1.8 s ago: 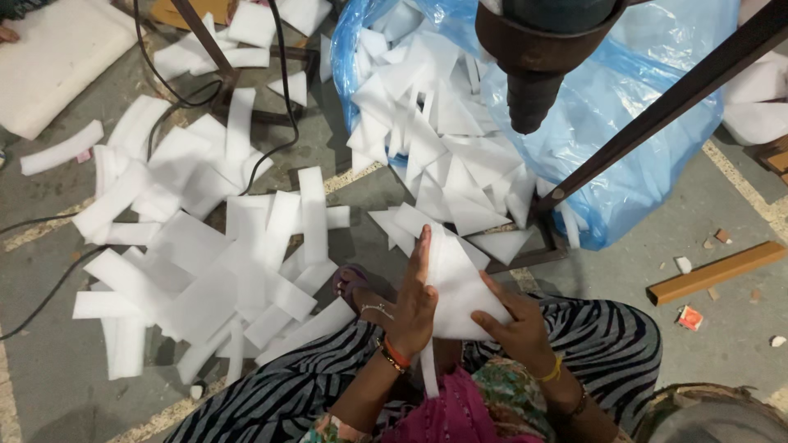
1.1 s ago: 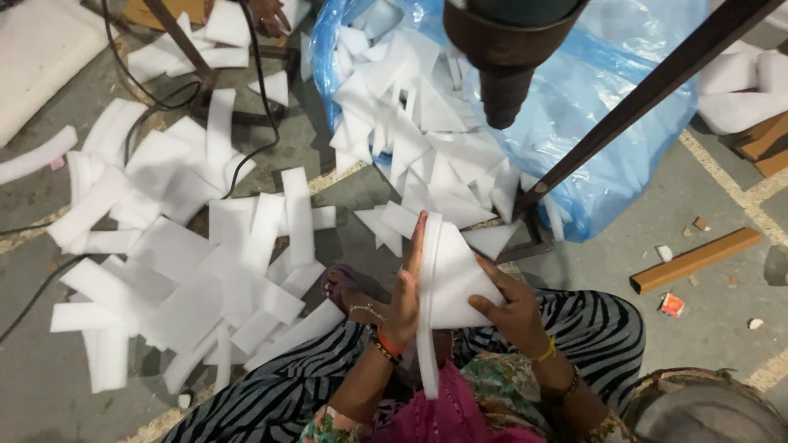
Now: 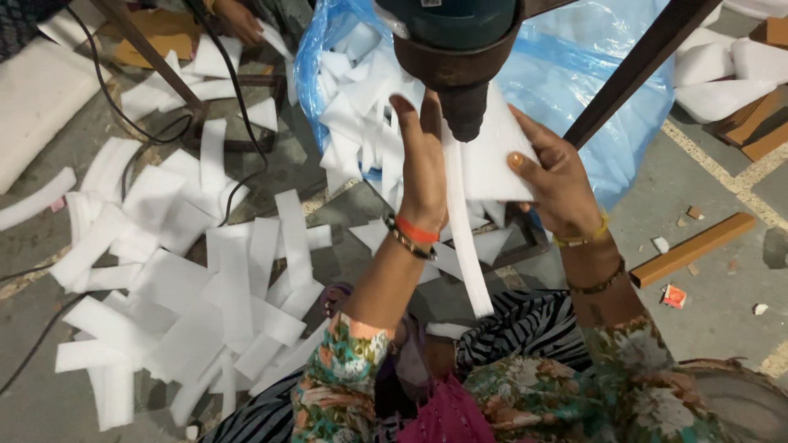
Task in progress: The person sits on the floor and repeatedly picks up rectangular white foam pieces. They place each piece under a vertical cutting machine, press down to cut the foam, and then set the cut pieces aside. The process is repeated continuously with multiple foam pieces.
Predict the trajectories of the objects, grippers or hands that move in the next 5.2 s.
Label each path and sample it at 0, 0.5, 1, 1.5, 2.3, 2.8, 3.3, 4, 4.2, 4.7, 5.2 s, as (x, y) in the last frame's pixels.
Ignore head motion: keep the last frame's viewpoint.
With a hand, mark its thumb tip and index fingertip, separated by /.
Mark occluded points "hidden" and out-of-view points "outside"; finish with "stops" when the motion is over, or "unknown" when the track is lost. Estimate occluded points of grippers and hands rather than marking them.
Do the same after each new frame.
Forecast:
white foam strip with attached triangle (corner piece): (483, 162) (469, 281) (341, 318) (359, 316) (373, 286) (404, 289) (399, 302) stops
white foam triangle: hidden hidden hidden hidden (400, 349) (424, 271) (429, 280) (423, 279) stops
left hand: (394, 99)/(442, 64) (448, 291)/(423, 222) (309, 293)/(344, 281) (325, 295)/(364, 291) (350, 284)/(380, 279) (394, 303)/(386, 280) (378, 275)/(372, 250) (392, 291)/(377, 259) (389, 291)/(373, 257) stops
right hand: (506, 158)/(505, 110) (492, 306)/(491, 256) (436, 236)/(436, 218) (444, 245)/(446, 218) (401, 343)/(395, 323) (422, 299)/(419, 276) (442, 292)/(441, 261) (434, 300)/(437, 265) (429, 319)/(429, 262) (427, 318)/(425, 261) (428, 312)/(426, 258)

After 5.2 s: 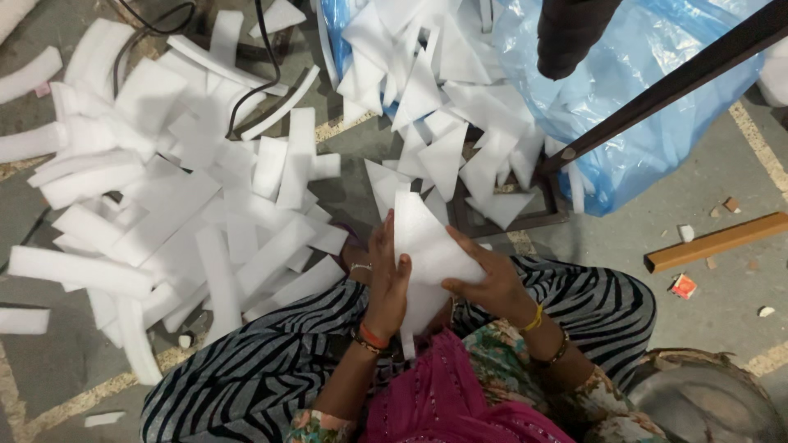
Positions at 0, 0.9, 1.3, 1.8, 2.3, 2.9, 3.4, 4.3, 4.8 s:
white foam strip with attached triangle (corner piece): (419, 271) (419, 275) (420, 275) (430, 267) (475, 215) (507, 194) (448, 257) (429, 163) (379, 188)
white foam triangle: (440, 250) (441, 253) (442, 252) (453, 242) (506, 185) (542, 140) (463, 245) (441, 198) (392, 223)
left hand: (403, 254)/(390, 214) (397, 258)/(388, 214) (394, 267)/(394, 209) (396, 257)/(412, 199) (441, 181)/(471, 126) (444, 118)/(474, 59) (442, 281)/(418, 215) (395, 235)/(356, 210) (387, 232)/(387, 222)
right hand: (443, 284)/(449, 227) (446, 290)/(447, 230) (446, 287)/(451, 229) (453, 271)/(463, 220) (506, 214)/(524, 162) (555, 168)/(570, 99) (469, 283)/(467, 215) (481, 211)/(506, 203) (452, 232)/(453, 231)

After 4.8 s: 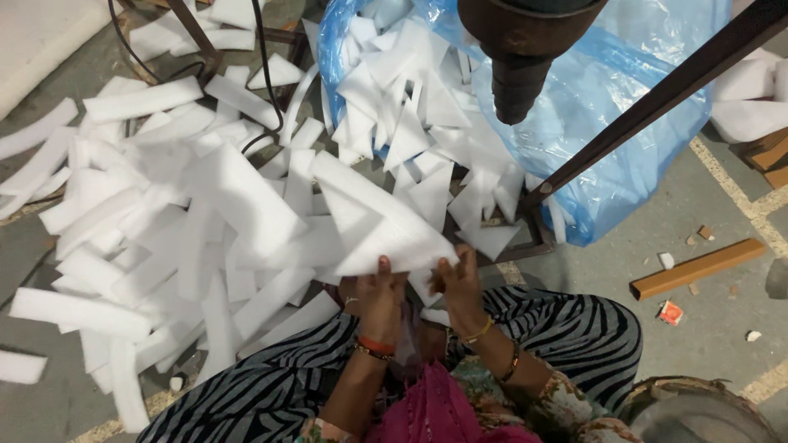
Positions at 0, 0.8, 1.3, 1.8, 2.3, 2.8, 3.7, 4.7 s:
white foam strip with attached triangle (corner piece): (376, 215) (426, 237) (418, 255) (422, 262) (449, 262) (470, 176) (444, 282) (458, 313)
white foam triangle: (388, 249) (407, 258) (407, 261) hidden hidden hidden hidden hidden
left hand: (383, 257)/(383, 248) (397, 257)/(382, 224) (405, 263)/(395, 227) (408, 266)/(403, 229) (433, 257)/(432, 217) (462, 142)/(465, 116) (448, 285)/(432, 241) (458, 295)/(442, 246)
right hand: (446, 257)/(447, 256) (449, 254)/(469, 209) (441, 267)/(440, 231) (445, 269)/(439, 237) (483, 262)/(470, 232) (584, 161)/(513, 119) (467, 290)/(466, 248) (478, 269)/(455, 238)

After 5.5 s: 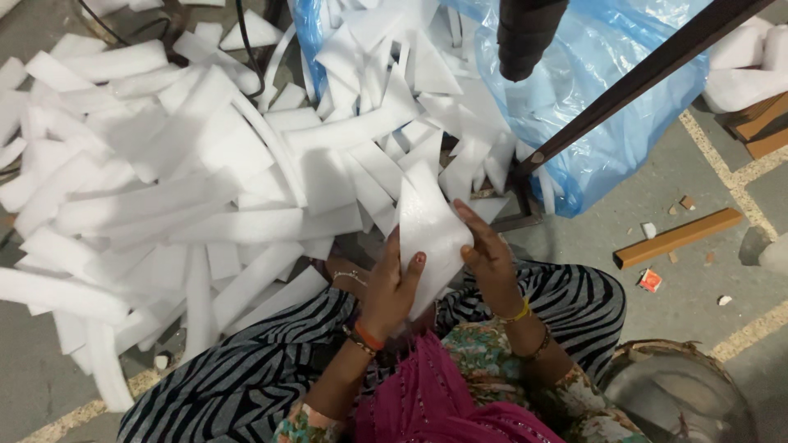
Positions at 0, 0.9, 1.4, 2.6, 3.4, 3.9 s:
white foam strip with attached triangle (corner piece): (430, 236) (444, 207) (437, 235) (452, 191) (429, 248) (430, 258)
left hand: (422, 250)/(405, 214) (460, 242)/(436, 214) (450, 281)/(409, 247) (449, 221)/(436, 162) (435, 273)/(418, 215) (428, 282)/(414, 217)
right hand: (460, 249)/(458, 210) (519, 194)/(480, 182) (513, 229)/(472, 217) (489, 180)/(490, 136) (455, 249)/(450, 212) (447, 264)/(445, 221)

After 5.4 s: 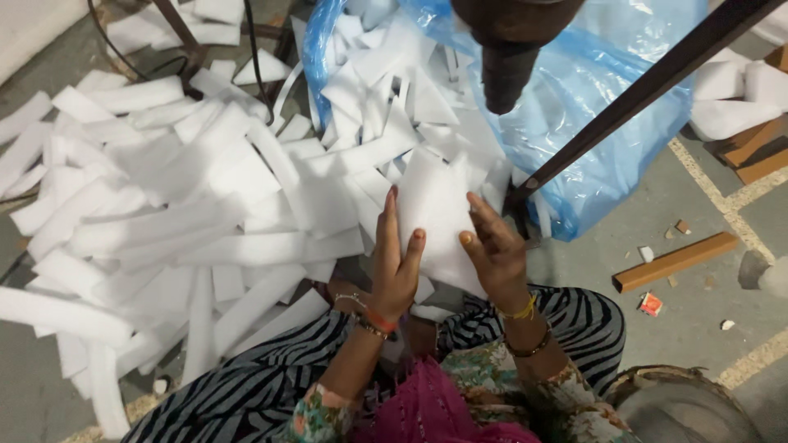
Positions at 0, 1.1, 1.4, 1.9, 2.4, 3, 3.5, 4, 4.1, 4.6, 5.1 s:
white foam strip with attached triangle (corner piece): (436, 219) (432, 263) (426, 264) (438, 248) (439, 245) (419, 279) (423, 271) (444, 282) (449, 308) (429, 234) (422, 257)
left hand: (420, 231)/(392, 191) (395, 264)/(413, 217) (388, 261)/(400, 221) (384, 253)/(370, 196) (358, 260)/(366, 213) (378, 256)/(418, 246) (423, 277)/(388, 218) (414, 301)/(402, 233) (397, 310)/(401, 241) (372, 248)/(363, 222) (415, 255)/(385, 212)
right hand: (460, 235)/(472, 198) (426, 294)/(414, 262) (420, 293)/(422, 253) (449, 247)/(461, 217) (448, 259)/(444, 218) (415, 317)/(398, 291) (425, 284)/(424, 245) (489, 236)/(480, 210) (481, 241)/(462, 216) (449, 244)/(455, 206) (469, 258)/(457, 220)

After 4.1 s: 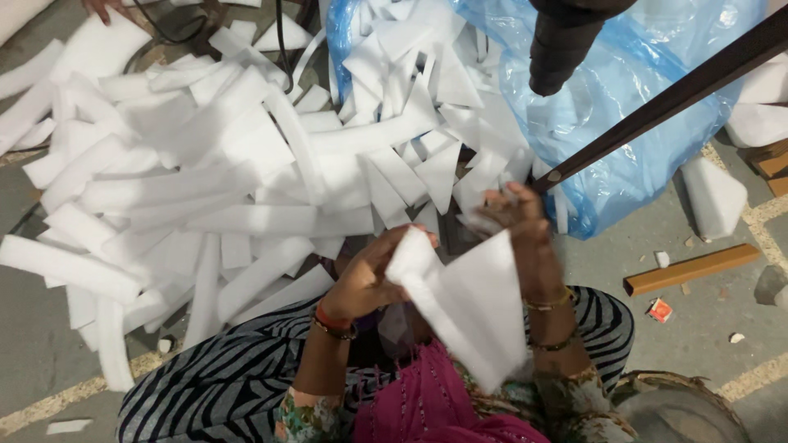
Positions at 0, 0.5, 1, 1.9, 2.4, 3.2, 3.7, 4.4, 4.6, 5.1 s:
white foam strip with attached triangle (corner piece): (465, 299) (446, 222) (439, 246) (443, 261) (452, 265) (465, 117) (447, 264) (464, 316) (460, 322) (431, 265)
left hand: (412, 296)/(421, 227) (389, 232)/(380, 205) (433, 243)/(406, 196) (438, 255)/(422, 207) (441, 246)/(431, 216) (461, 41)/(464, 22) (438, 239)/(434, 203) (475, 297)/(462, 253) (471, 304)/(457, 255) (425, 253)/(409, 227)
right hand: (502, 234)/(485, 207) (467, 235)/(476, 196) (487, 251)/(476, 211) (478, 245)/(464, 215) (489, 249)/(468, 223) (601, 95)/(529, 46) (476, 264)/(474, 217) (500, 268)/(465, 226) (489, 249)/(453, 257) (461, 276)/(451, 228)

